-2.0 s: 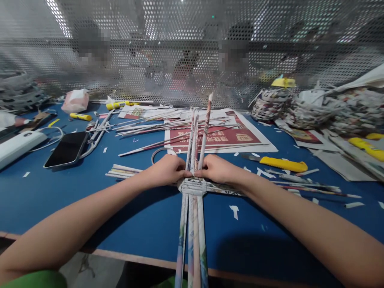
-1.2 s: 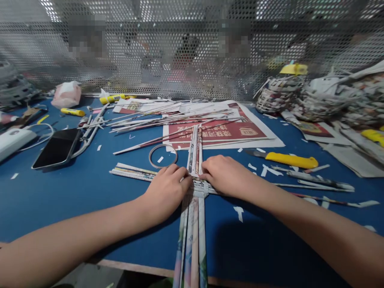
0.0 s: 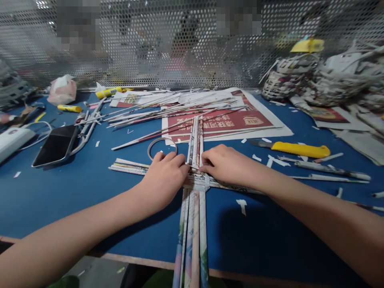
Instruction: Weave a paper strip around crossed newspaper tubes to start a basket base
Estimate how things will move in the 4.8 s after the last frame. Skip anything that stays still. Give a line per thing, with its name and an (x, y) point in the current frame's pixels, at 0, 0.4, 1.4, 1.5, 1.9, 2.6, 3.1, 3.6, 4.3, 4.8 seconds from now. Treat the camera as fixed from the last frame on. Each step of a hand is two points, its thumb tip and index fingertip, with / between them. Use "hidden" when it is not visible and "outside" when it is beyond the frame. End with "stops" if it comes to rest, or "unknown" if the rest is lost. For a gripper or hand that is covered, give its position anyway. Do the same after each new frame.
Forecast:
crossed newspaper tube base: (196, 179) (197, 180) (197, 180) (197, 181) (197, 181) (190, 176) (186, 186) (188, 187) stops
thin rolled paper weaving strip: (354, 205) (354, 204) (339, 195) (340, 196) (316, 184) (285, 153) (283, 166) (286, 173) (300, 178) (300, 170)
left hand: (186, 176)/(184, 173) (188, 177)/(185, 170) (189, 178)/(198, 168) (187, 177)/(198, 168) (191, 175)/(195, 172) (189, 174)/(178, 161) (189, 173)/(188, 173) (189, 172)/(192, 172) (191, 178)/(190, 180) (192, 179)/(191, 180)
right hand: (200, 168)/(208, 168) (199, 168)/(207, 168) (201, 169)/(213, 169) (201, 170)/(213, 169) (209, 171)/(213, 176) (199, 160)/(200, 168) (195, 166)/(197, 177) (188, 173)/(212, 181) (190, 177)/(214, 181) (200, 173)/(218, 180)

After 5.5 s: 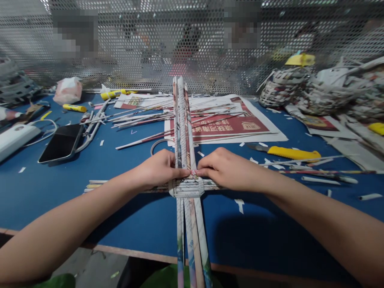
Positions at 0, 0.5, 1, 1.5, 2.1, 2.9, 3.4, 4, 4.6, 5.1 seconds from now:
crossed newspaper tube base: (188, 186) (184, 185) (181, 179) (180, 176) (180, 175) (180, 174) (184, 179) (186, 180) (177, 171) (170, 162)
thin rolled paper weaving strip: (285, 172) (284, 170) (266, 149) (276, 151) (274, 130) (265, 152) (269, 161) (283, 167) (252, 136) (260, 89)
left hand: (192, 174)/(187, 180) (193, 174)/(193, 171) (190, 166)/(184, 168) (188, 164)/(183, 165) (186, 161)/(181, 160) (189, 160)/(183, 158) (193, 163)/(189, 161) (193, 161)/(188, 167) (188, 155)/(186, 150) (177, 144)/(177, 139)
right hand: (197, 170)/(209, 180) (201, 169)/(207, 177) (210, 159)/(213, 168) (211, 155)/(209, 163) (208, 150)/(203, 155) (214, 151)/(206, 157) (199, 161)/(196, 162) (205, 160)/(202, 165) (208, 157)/(216, 161) (202, 150)/(196, 139)

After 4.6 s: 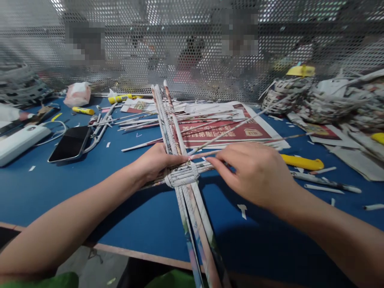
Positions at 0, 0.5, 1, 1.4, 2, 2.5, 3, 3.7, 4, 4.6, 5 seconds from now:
crossed newspaper tube base: (182, 174) (176, 165) (180, 172) (173, 159) (185, 174) (184, 174) (183, 178) (181, 178) (180, 175) (178, 178) (178, 178)
thin rolled paper weaving strip: (255, 142) (262, 99) (267, 170) (249, 206) (220, 225) (223, 226) (224, 226) (222, 227) (220, 225) (224, 235) (223, 234)
left hand: (193, 159)/(191, 154) (183, 148)/(183, 144) (188, 154)/(190, 147) (181, 140)/(181, 138) (192, 156)/(193, 150) (192, 156)/(192, 153) (193, 163)/(194, 153) (192, 164)/(189, 159) (189, 162)/(187, 157) (188, 166)/(187, 164) (190, 167)/(185, 167)
right hand: (212, 161)/(219, 166) (206, 154)/(201, 144) (200, 159)/(196, 154) (197, 145)/(196, 159) (196, 165)/(191, 163) (195, 166)/(193, 175) (194, 171)/(196, 185) (193, 171)/(199, 188) (191, 166)/(203, 190) (181, 192)/(168, 183) (180, 190)/(168, 181)

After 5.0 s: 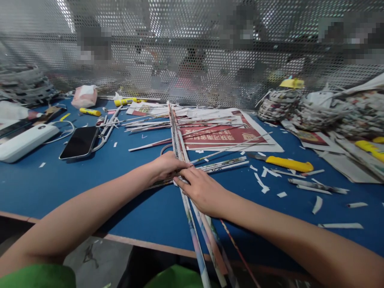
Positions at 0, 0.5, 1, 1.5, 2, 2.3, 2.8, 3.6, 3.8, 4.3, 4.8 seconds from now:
crossed newspaper tube base: (183, 176) (186, 175) (186, 175) (186, 175) (186, 176) (185, 175) (185, 176) (188, 171) (188, 170) (189, 175) (193, 181)
thin rolled paper weaving strip: (224, 226) (223, 223) (223, 224) (226, 229) (228, 233) (222, 234) (226, 232) (229, 229) stops
left hand: (194, 166)/(190, 166) (194, 167)/(194, 163) (194, 166)/(195, 163) (191, 165)/(193, 163) (191, 165)/(192, 161) (190, 164)/(191, 160) (196, 165)/(193, 161) (191, 147)/(193, 153) (190, 146)/(193, 151) (202, 163)/(196, 160) (205, 165)/(200, 164)
right hand: (185, 187)/(174, 179) (195, 165)/(193, 164) (200, 166)/(199, 172) (207, 173)/(194, 167) (204, 181)/(195, 172) (205, 188)/(194, 173) (197, 181)/(194, 177) (200, 170)/(206, 185) (200, 170)/(205, 185) (200, 173)/(205, 190) (200, 168)/(191, 169)

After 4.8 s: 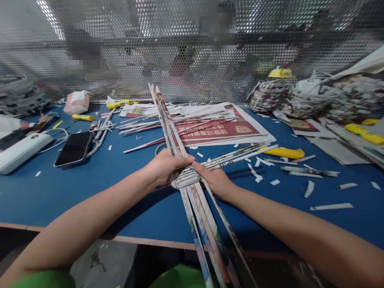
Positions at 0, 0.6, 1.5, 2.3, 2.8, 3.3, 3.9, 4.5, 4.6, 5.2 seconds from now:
crossed newspaper tube base: (187, 176) (189, 174) (192, 172) (191, 156) (192, 166) (186, 168) stops
thin rolled paper weaving strip: (223, 218) (232, 219) hidden (279, 201) (261, 148) (229, 151) (221, 149) stops
left hand: (196, 159)/(192, 159) (177, 135)/(186, 142) (200, 163)/(205, 164) (198, 140)/(188, 146) (197, 150)/(182, 157) (190, 155)/(179, 162) (189, 156)/(177, 163) stops

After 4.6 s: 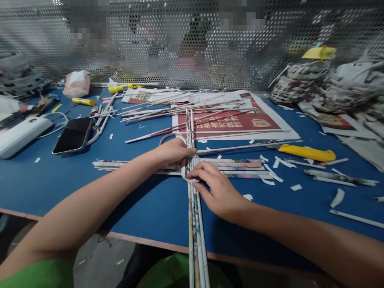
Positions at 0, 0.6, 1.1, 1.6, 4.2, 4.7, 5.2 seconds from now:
thin rolled paper weaving strip: (237, 148) (238, 148) (250, 149) (257, 146) hidden hidden (244, 227)
left hand: (198, 150)/(186, 158) (198, 152)/(183, 157) (198, 153)/(185, 159) (201, 152)/(186, 155) (199, 145)/(193, 148) (198, 143)/(191, 147) (201, 142)/(188, 149)
right hand: (194, 180)/(186, 180) (198, 183)/(184, 183) (211, 152)/(204, 150) (211, 151)/(210, 154) unknown

